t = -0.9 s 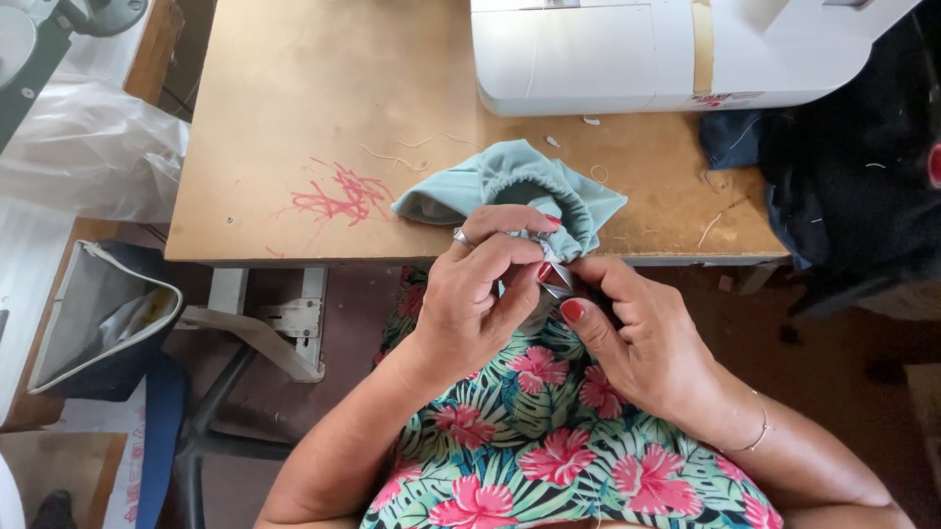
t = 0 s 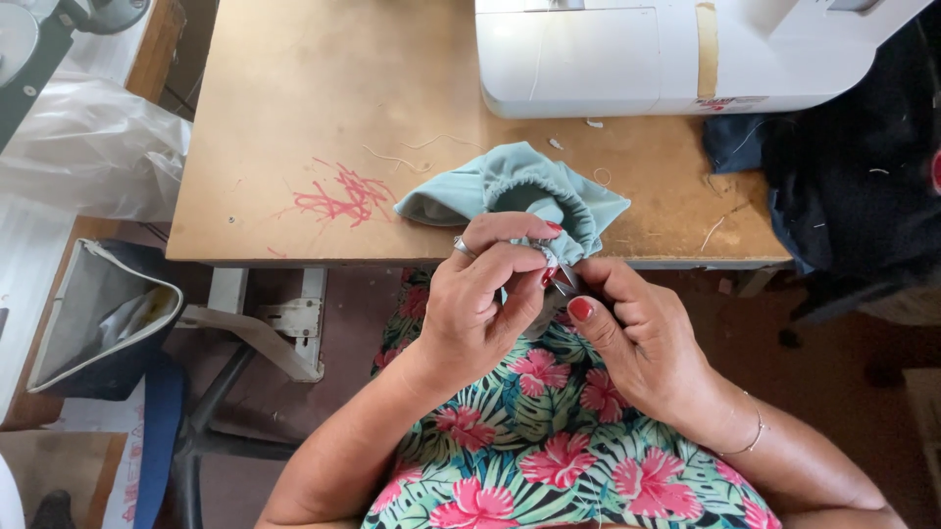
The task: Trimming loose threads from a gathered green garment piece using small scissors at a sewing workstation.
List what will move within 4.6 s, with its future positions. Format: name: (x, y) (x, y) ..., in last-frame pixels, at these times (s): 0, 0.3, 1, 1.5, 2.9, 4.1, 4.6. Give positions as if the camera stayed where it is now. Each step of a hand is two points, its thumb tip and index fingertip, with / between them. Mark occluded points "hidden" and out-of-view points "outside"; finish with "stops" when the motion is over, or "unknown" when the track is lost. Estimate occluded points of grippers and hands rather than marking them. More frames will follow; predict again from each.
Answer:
small metal thread scissors: (572, 287) (571, 287) (570, 282) (622, 297) (614, 227) (571, 288) (565, 292)
right hand: (588, 296)/(568, 287) (588, 295)/(568, 290) (582, 289)/(564, 292) (573, 313)/(599, 276) (585, 238)/(605, 207) (580, 295)/(565, 289) (576, 298)/(570, 296)

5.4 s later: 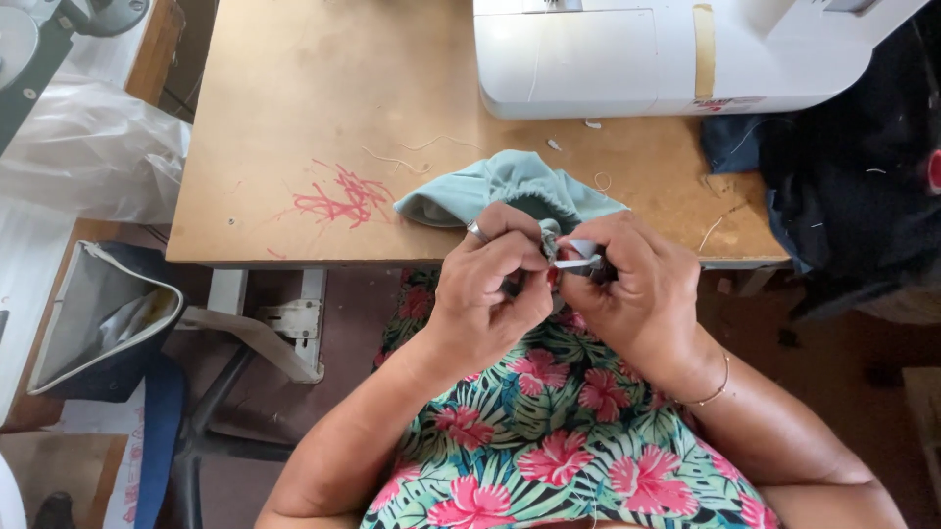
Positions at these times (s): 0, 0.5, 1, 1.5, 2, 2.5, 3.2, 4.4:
small metal thread scissors: (588, 263) (604, 250) (611, 243) (570, 290) (569, 284) (568, 282) (567, 281) (625, 289)
right hand: (564, 243)/(564, 245) (570, 247)/(571, 240) (572, 236)/(597, 219) (576, 297)/(559, 282) (575, 289)/(564, 284) (575, 286)/(564, 287) (577, 287)/(564, 289) (574, 295)/(596, 263)

